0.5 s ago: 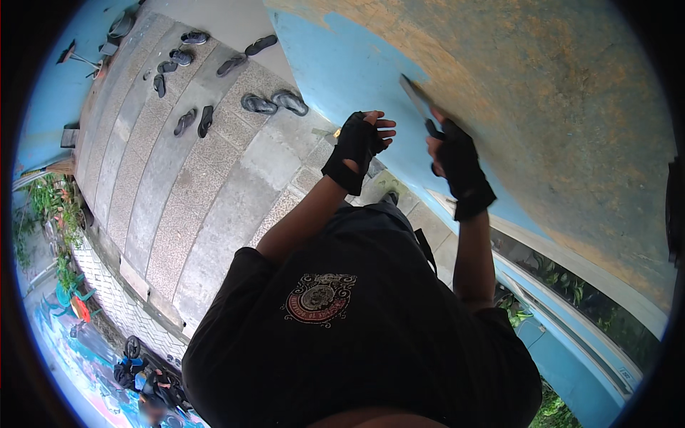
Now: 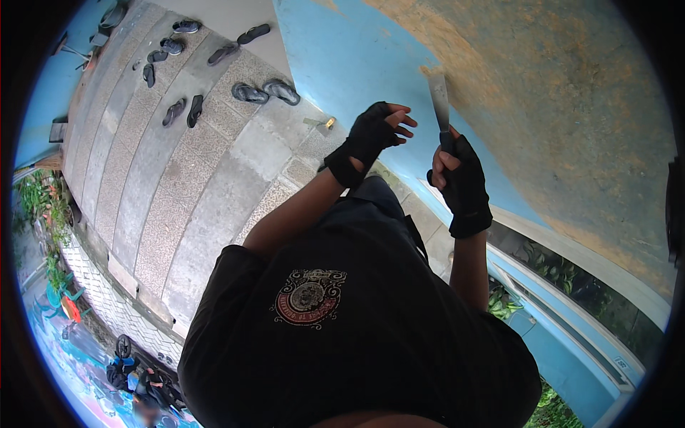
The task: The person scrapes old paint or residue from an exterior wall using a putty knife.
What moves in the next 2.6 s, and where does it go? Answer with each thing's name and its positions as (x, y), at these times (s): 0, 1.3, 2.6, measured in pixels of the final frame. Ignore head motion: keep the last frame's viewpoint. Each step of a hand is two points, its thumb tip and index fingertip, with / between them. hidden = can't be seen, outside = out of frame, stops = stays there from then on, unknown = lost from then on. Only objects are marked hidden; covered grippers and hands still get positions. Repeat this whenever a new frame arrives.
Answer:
metal putty knife with dark handle: (442, 114) (435, 103) (425, 106)
left hand: (401, 113)/(406, 110) (422, 78)/(434, 105) (417, 78)/(424, 110)
right hand: (440, 154)/(438, 125) (432, 138)/(433, 118) (418, 142)/(420, 126)

